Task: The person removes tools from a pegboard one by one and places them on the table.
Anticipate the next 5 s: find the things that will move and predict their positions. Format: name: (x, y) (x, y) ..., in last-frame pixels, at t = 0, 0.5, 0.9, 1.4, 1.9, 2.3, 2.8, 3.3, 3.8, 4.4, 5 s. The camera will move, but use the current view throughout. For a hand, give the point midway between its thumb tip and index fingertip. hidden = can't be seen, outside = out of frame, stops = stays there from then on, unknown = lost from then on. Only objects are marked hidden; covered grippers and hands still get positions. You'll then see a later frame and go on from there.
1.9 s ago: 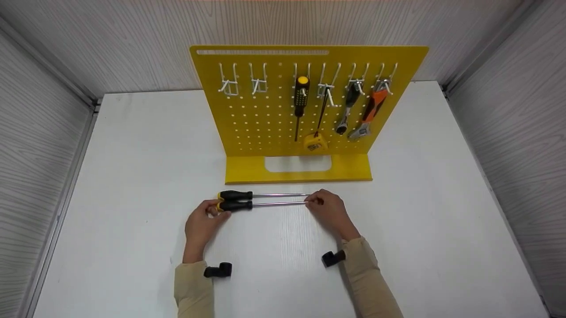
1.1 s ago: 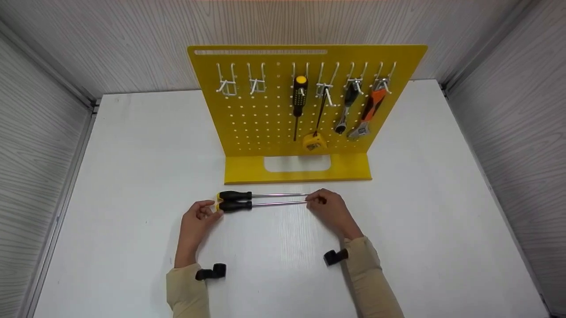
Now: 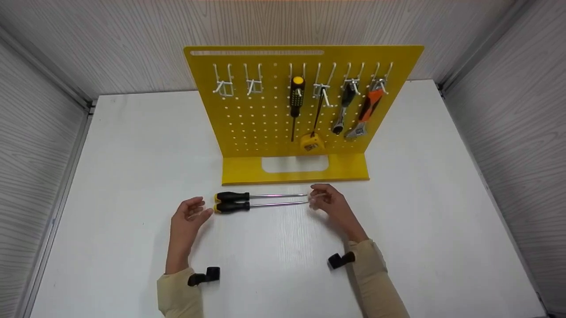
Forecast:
left hand: (205, 199) (209, 187) (222, 171) (235, 156) (250, 140) (266, 130) (281, 118) (289, 113) (290, 112) (294, 109) (294, 103)
right hand: (307, 189) (313, 179) (311, 172) (308, 162) (304, 152) (302, 146) (298, 138) (294, 135) (290, 139) (287, 155) (290, 156)

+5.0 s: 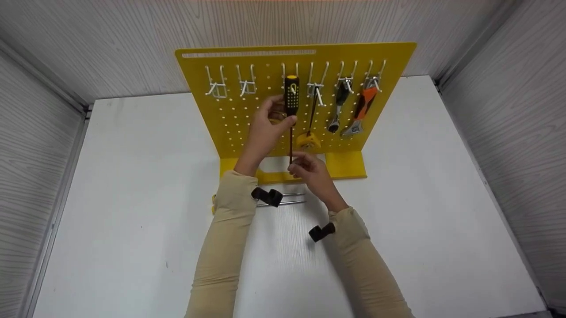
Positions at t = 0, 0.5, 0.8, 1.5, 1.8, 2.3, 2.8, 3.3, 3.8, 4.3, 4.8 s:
black screwdriver with yellow-dotted handle: (291, 116) (292, 120) (294, 125) (292, 133) (285, 141) (272, 154) (264, 164) (259, 181) (257, 194) (250, 205) (248, 210)
left hand: (288, 103) (289, 109) (291, 113) (286, 125) (276, 132) (258, 146) (244, 157) (232, 175) (227, 188) (220, 199) (216, 208)
right hand: (286, 156) (286, 161) (288, 162) (294, 168) (295, 170) (301, 172) (302, 174) (301, 183) (298, 194) (291, 201) (287, 205)

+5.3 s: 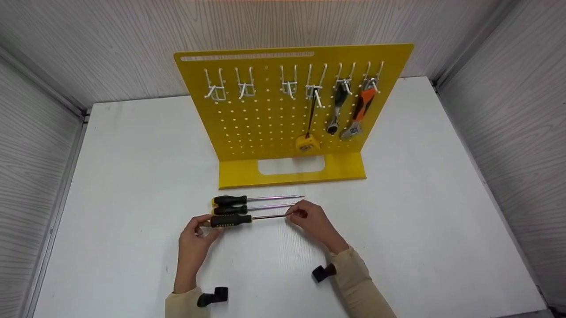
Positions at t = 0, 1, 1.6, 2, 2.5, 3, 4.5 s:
left hand: (214, 218) (214, 222) (214, 222) (213, 222) (213, 220) (211, 219) (232, 189)
right hand: (285, 213) (282, 214) (281, 214) (281, 214) (281, 214) (282, 213) (315, 177)

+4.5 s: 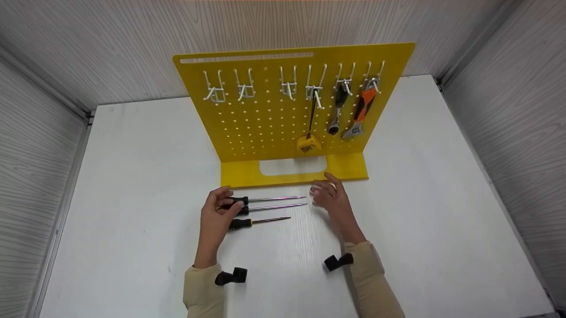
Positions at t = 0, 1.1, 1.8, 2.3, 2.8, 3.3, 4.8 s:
yellow tape measure with black strap: (309, 144) (309, 144) (309, 144) (309, 144) (309, 144) (310, 147) (309, 163)
left hand: (233, 190) (275, 152) (300, 130) (306, 120) (310, 111) (312, 113) (317, 126)
right hand: (316, 178) (316, 158) (316, 151) (315, 146) (313, 147) (310, 147) (300, 155)

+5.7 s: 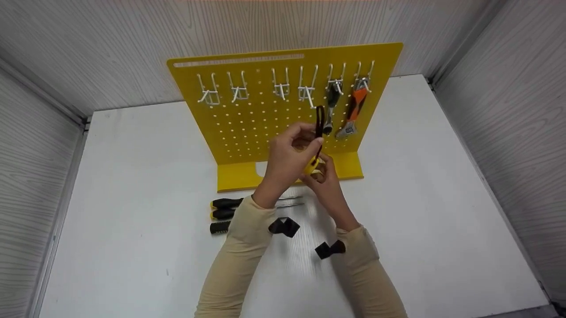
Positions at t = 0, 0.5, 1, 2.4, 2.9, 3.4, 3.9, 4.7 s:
yellow tape measure with black strap: (314, 166) (318, 167) (328, 168) (363, 172) (374, 174) (380, 177) (380, 185) (376, 189)
left hand: (317, 132) (315, 135) (313, 139) (299, 165) (307, 174) (307, 177) (309, 181) (307, 185)
right hand: (303, 158) (310, 158) (321, 160) (352, 163) (364, 167) (369, 171) (370, 179) (367, 183)

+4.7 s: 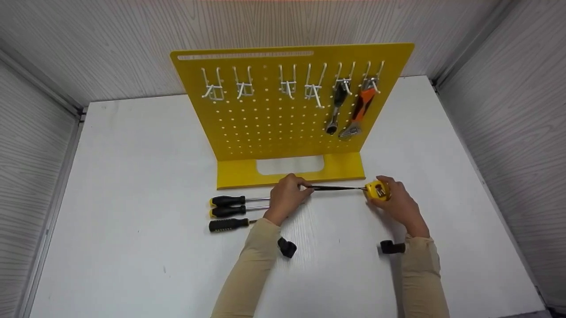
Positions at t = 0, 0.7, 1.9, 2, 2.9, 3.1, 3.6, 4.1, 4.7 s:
left hand: (308, 185) (307, 185) (303, 174) (302, 173) (305, 155) (308, 149) (320, 133) (328, 122) (330, 116)
right hand: (369, 185) (368, 183) (372, 177) (372, 176) (355, 163) (350, 158) (339, 149) (334, 140) (330, 132)

